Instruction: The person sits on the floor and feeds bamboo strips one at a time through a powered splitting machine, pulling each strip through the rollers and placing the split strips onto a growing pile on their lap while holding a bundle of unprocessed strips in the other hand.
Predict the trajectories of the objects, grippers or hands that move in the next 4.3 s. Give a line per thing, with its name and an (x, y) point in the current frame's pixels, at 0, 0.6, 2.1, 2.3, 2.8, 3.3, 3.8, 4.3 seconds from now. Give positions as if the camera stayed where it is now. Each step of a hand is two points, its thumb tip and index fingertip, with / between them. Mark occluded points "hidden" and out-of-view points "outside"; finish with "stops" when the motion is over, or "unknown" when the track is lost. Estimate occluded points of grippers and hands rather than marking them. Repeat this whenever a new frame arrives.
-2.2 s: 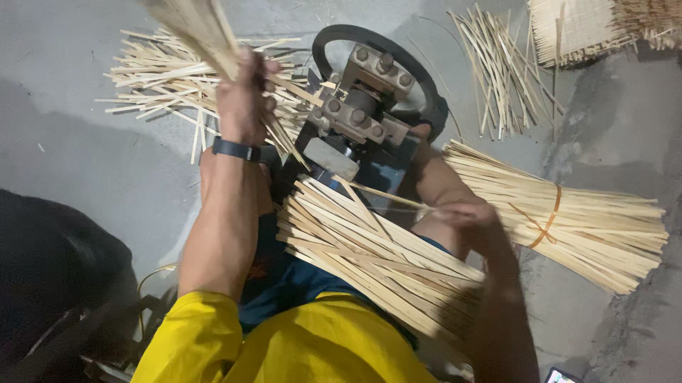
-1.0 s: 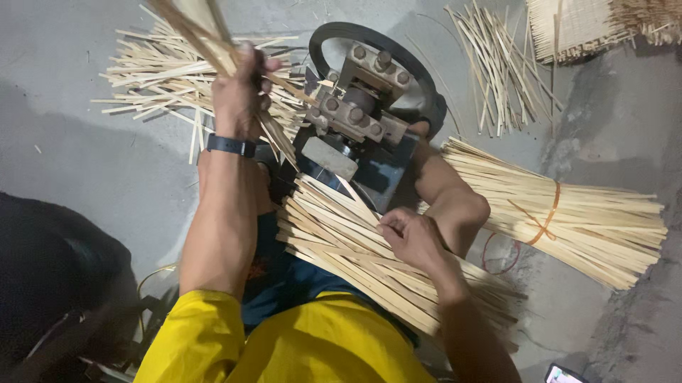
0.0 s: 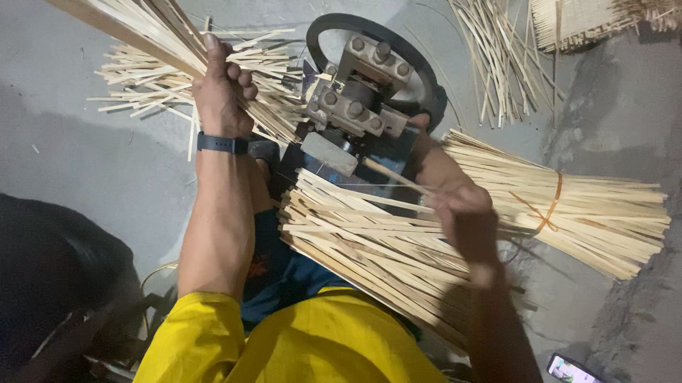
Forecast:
bundle of bamboo strips: (183, 51) (237, 57) (208, 49) (170, 37) (343, 77) (181, 50) (222, 54) (222, 58)
single bamboo strip: (416, 188) (395, 145) hidden hidden hidden hidden hidden hidden
single bamboo strip: hidden hidden (256, 59) (250, 51) (389, 56) (457, 179) (399, 146) hidden
left hand: (210, 34)/(230, 52) (279, 58)/(280, 75) (245, 39)/(263, 60) (198, 5)/(216, 27) (391, 101)/(386, 100) (214, 23)/(230, 49) (259, 52)/(265, 76) (260, 52)/(267, 80)
right hand: (434, 196)/(436, 198) (410, 151)/(412, 148) (422, 174)/(429, 163) (425, 172)/(448, 136) (404, 134)/(403, 110) (514, 207)/(518, 208) (426, 192)/(423, 184) (473, 192)/(472, 193)

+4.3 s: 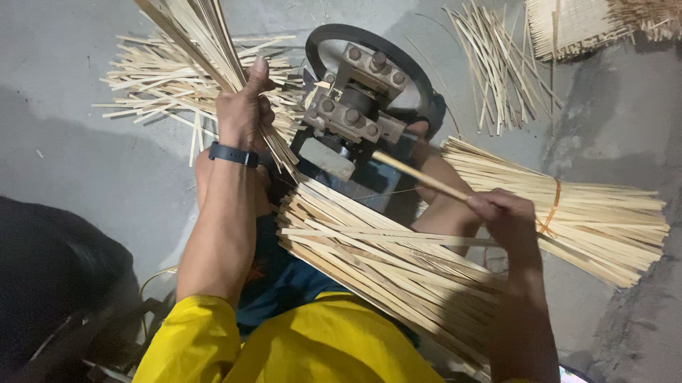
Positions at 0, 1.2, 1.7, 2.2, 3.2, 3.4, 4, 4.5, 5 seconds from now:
bundle of bamboo strips: (224, 66) (241, 57) (195, 50) (233, 65) (209, 60) (230, 65) (225, 63) (209, 60) (227, 66)
single bamboo strip: (453, 193) (328, 95) (437, 150) (412, 162) hidden hidden hidden hidden hidden
single bamboo strip: hidden hidden hidden hidden (488, 202) (431, 174) (288, 88) hidden hidden
single bamboo strip: hidden hidden hidden hidden hidden hidden (411, 219) (465, 190) hidden
left hand: (261, 60)/(268, 88) (275, 52)/(284, 57) (242, 32)/(248, 63) (276, 65)/(274, 72) (245, 52)/(248, 76) (274, 62)/(273, 73) (253, 58)/(268, 72) (244, 51)/(249, 76) (261, 58)/(263, 83)
right hand: (471, 199)/(469, 199) (398, 149)/(409, 118) (496, 191)/(498, 192) (461, 188)/(461, 190) (466, 190)/(470, 186) (431, 180)/(433, 168) (424, 227)/(424, 226) (435, 176)/(435, 169) (410, 223)/(411, 216)

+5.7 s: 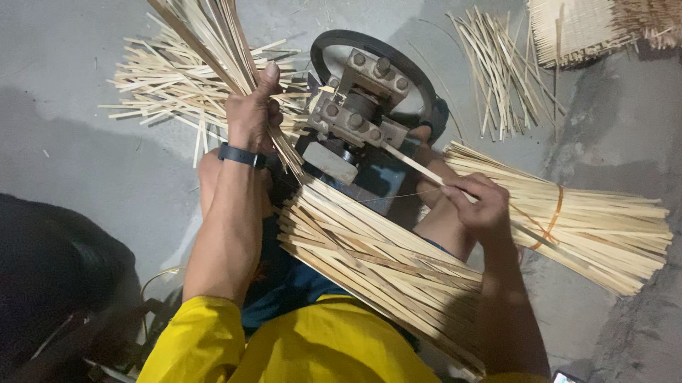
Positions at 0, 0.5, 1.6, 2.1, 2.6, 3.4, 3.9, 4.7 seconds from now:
bundle of bamboo strips: (238, 72) (240, 78) (186, 65) (166, 74) (236, 69) (390, 110) (189, 53) (251, 66)
single bamboo strip: (442, 183) (308, 104) (218, 69) hidden hidden hidden hidden hidden
single bamboo strip: hidden hidden (412, 212) (468, 194) (401, 158) (424, 131) (455, 178) hidden
left hand: (273, 68)/(275, 92) (285, 71)/(273, 82) (210, 59)/(216, 41) (192, 62)/(195, 67) (280, 70)/(284, 85) (423, 159)/(421, 130) (224, 27)/(239, 52) (262, 63)/(287, 68)
right hand: (447, 190)/(448, 181) (430, 186)/(427, 178) (419, 221)/(420, 216) (487, 204)/(484, 204) (431, 174)/(430, 169) (425, 130)/(426, 106) (508, 209)/(509, 213) (414, 223)/(414, 216)

